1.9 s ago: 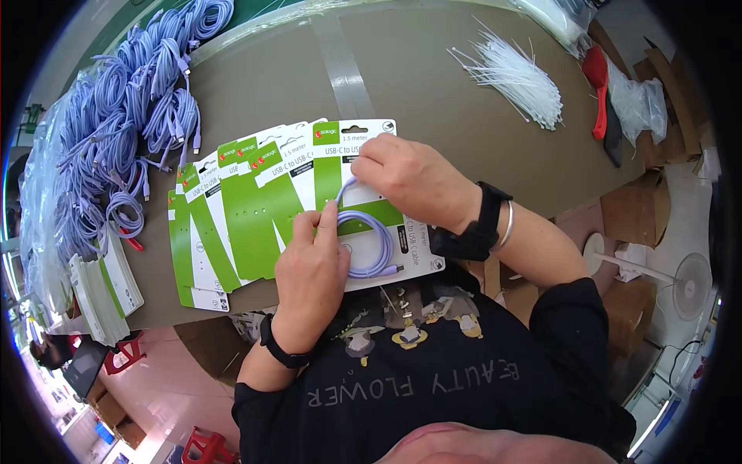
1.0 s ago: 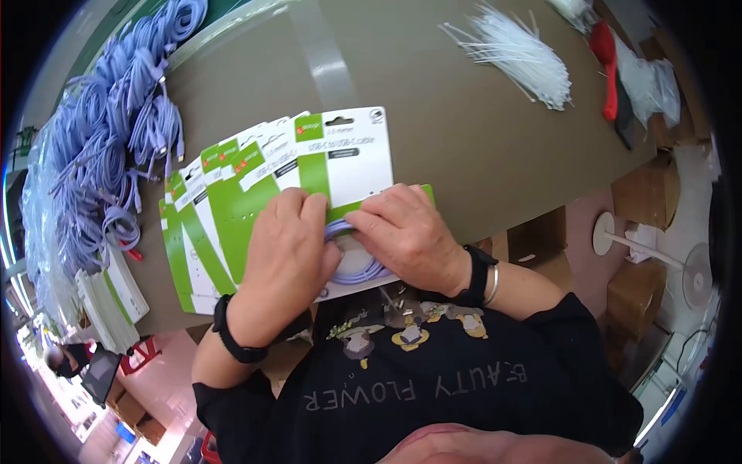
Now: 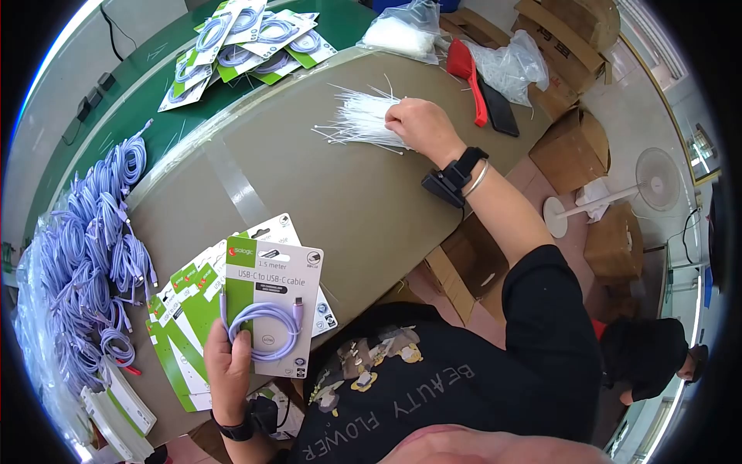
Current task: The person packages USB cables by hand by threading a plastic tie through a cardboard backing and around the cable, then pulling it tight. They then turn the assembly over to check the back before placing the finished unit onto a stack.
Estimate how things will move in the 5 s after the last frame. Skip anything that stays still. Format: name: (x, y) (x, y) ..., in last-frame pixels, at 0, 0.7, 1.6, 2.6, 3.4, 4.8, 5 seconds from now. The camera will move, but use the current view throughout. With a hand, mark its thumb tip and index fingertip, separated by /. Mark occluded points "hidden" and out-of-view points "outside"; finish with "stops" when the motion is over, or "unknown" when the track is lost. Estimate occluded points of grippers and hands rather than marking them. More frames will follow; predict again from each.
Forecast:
green and white cardboard backing card: (269, 306) (202, 342) (188, 360) (277, 288) (276, 267) (282, 271) (293, 265)
coiled purple USB cable: (264, 331) hidden hidden (268, 320) (281, 288) (285, 292) (294, 296)
white plastic zip tie: hidden (281, 368) (266, 413) hidden hidden hidden hidden
white plastic zip tie: hidden (296, 123) (243, 326) hidden (288, 293) (286, 294) hidden
left hand: (243, 332)/(246, 325) (198, 352)/(217, 332) (186, 366)/(221, 330) (258, 321)/(243, 294) (271, 305)/(264, 282) (294, 313)/(273, 279) (294, 318)/(280, 285)
right hand: (391, 126)/(390, 121) (323, 164)/(318, 169) (276, 311)/(276, 309) (282, 312)/(271, 318) (300, 295)/(306, 298) (295, 296)/(299, 298) (294, 296)/(299, 297)

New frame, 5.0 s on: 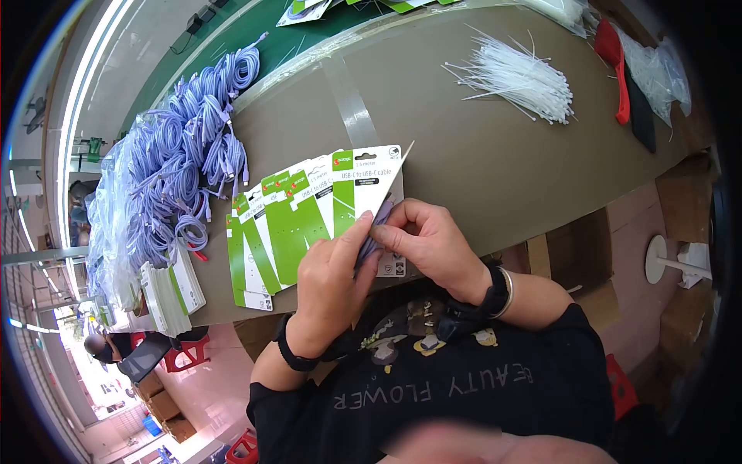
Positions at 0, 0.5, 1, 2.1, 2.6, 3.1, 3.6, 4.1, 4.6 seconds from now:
green and white cardboard backing card: (385, 200) (371, 213) (357, 227) (356, 229) (347, 225) (346, 215) (338, 189) stops
coiled purple USB cable: (376, 232) (367, 237) (357, 242) (346, 233) (343, 233) (341, 236) (344, 225) (344, 220) (343, 215)
white plastic zip tie: hidden hidden hidden hidden hidden (325, 220) (319, 218) (315, 216) (310, 214)
left hand: (368, 254)/(364, 216) (362, 263)/(374, 231) (344, 259)/(339, 226) (335, 240)/(316, 221) (327, 255)/(311, 226) (326, 240)/(313, 217) (337, 235)/(325, 201) unknown
right hand: (375, 232)/(380, 235) (368, 229)/(368, 217) (341, 144)/(350, 130) (359, 224)/(372, 204) (364, 206)/(372, 202) (350, 219)/(351, 205) (353, 257)/(332, 189) (370, 258)/(358, 210) (391, 214)/(391, 163)

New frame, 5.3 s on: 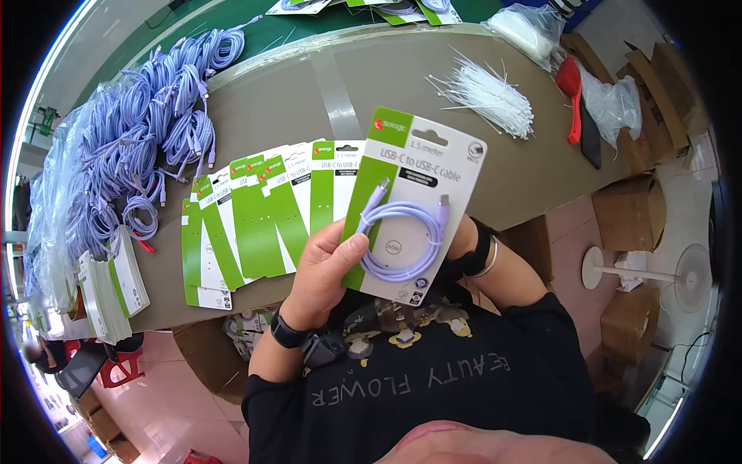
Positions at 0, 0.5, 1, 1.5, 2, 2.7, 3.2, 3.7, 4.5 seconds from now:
green and white cardboard backing card: (412, 209) (271, 189) (274, 187) (251, 192) (256, 188) (267, 185) (289, 159) (282, 162) (403, 250)
coiled purple USB cable: (400, 241) (349, 231) (297, 220) (248, 211) hidden hidden (308, 187) (310, 197) hidden
white plastic zip tie: (435, 241) hidden hidden hidden hidden hidden (331, 159) hidden hidden
white plastic zip tie: (366, 220) (279, 200) (300, 190) (288, 182) (275, 172) (288, 175) (266, 198) (271, 222) (283, 267)
white plastic zip tie: hidden hidden hidden (384, 155) (320, 231) (325, 229) (330, 249) (325, 230) hidden
left hand: (357, 239)/(371, 211) (276, 215)/(317, 218) (265, 218)/(299, 209) (247, 220)/(269, 198) (245, 219)/(274, 205) (253, 224)/(281, 206) (285, 217)/(273, 190) (308, 235)/(269, 214) (320, 256)/(319, 226)
right hand: (405, 191)/(371, 185) (505, 115)/(504, 102) (508, 99)/(508, 94) (399, 182)/(399, 177) (366, 228)/(367, 223) (365, 227)/(366, 225) (358, 232)/(349, 225) (334, 232)/(342, 235) (352, 221)/(348, 221)

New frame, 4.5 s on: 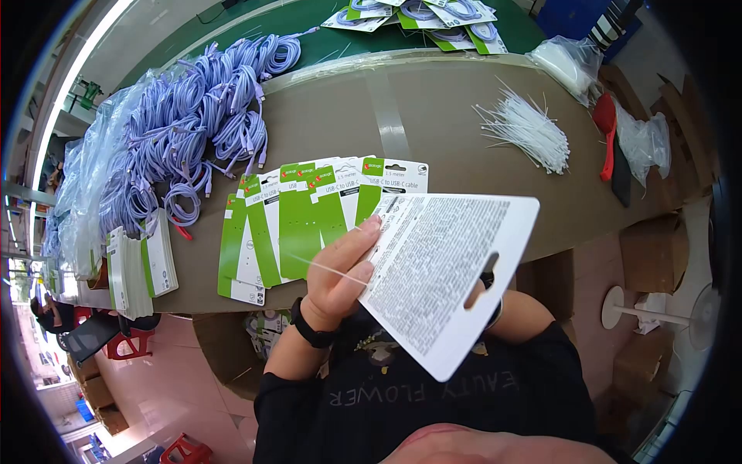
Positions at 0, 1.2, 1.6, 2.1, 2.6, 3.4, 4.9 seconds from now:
green and white cardboard backing card: (438, 269) (356, 176) (430, 26) outside outside outside hidden
coiled purple USB cable: hidden (357, 204) (433, 25) outside outside outside hidden
coiled purple USB cable: hidden hidden hidden hidden (256, 99) (344, 98) (390, 233)
coiled purple USB cable: hidden hidden hidden hidden (270, 102) (339, 112) (343, 110)
left hand: (366, 264)/(371, 237) (341, 231)/(341, 200) (366, 252)/(355, 220) (380, 262)/(368, 229) (369, 263)/(361, 236) (394, 271)/(385, 243) (341, 208)/(391, 228)
right hand: (400, 236)/(395, 235) (410, 236)/(403, 211) (468, 56)/(461, 50) (270, 97)/(259, 83) (279, 90)/(272, 85) (364, 86)/(358, 84) (432, 206)/(395, 188)

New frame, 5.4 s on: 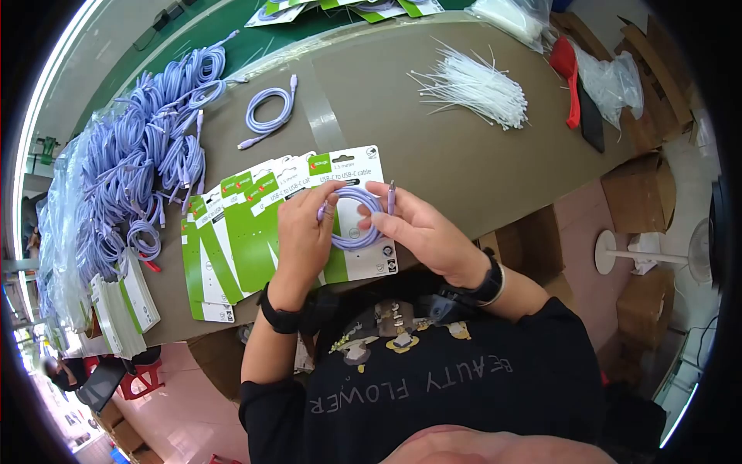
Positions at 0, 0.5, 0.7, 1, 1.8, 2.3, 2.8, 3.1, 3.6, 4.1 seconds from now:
green and white cardboard backing card: (354, 216) (353, 215) (356, 218) (364, 215) (256, 167) (267, 166) (298, 171) (281, 169) (323, 170) hidden
coiled purple USB cable: (351, 218) (353, 216) (352, 221) (360, 221) (208, 204) (215, 197) (244, 198) (235, 208) (281, 212) (322, 220)
white plastic zip tie: hidden hidden hidden hidden hidden (473, 49) (331, 166) (302, 202) (322, 213) (326, 221)
left hand: (337, 197)/(342, 186) (336, 199)/(341, 187) (337, 198)/(341, 186) (334, 202)/(321, 171) (244, 228)/(239, 199) (246, 219)/(247, 189) (268, 212)/(267, 187) (265, 218)/(259, 192) (296, 229)/(284, 198) (324, 252)/(330, 220)
right hand: (379, 209)/(364, 187) (395, 203)/(383, 183) (358, 204)/(353, 181) (360, 199)/(357, 165) (476, 105)/(479, 88) (488, 82)/(491, 81) (386, 178)/(388, 175) (352, 214)/(359, 212) (340, 219)/(346, 214) (342, 211)/(342, 196)

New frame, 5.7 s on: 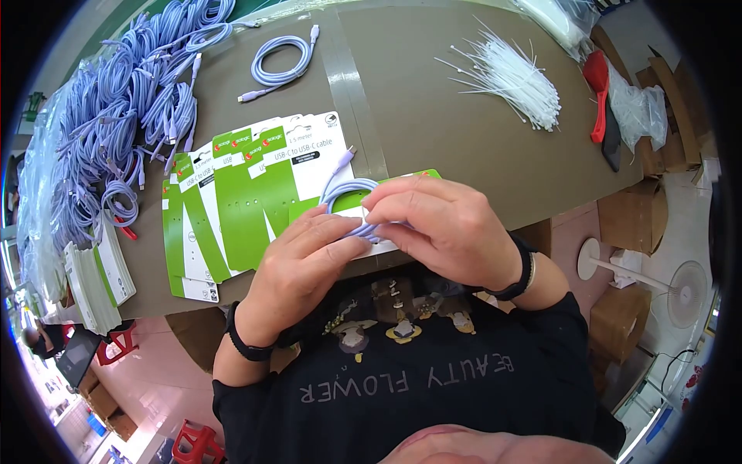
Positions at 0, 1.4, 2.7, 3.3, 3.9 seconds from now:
green and white cardboard backing card: (365, 215) (380, 220) (360, 223) (351, 216) (351, 214)
coiled purple USB cable: (351, 209) (357, 208) hidden hidden (281, 218)
white plastic zip tie: hidden (384, 254) (378, 205) (359, 207) (382, 202)
left hand: (347, 255)/(364, 239) (325, 249)/(338, 226) (360, 209)/(361, 201) (348, 211)/(348, 198) (352, 229)/(376, 197)

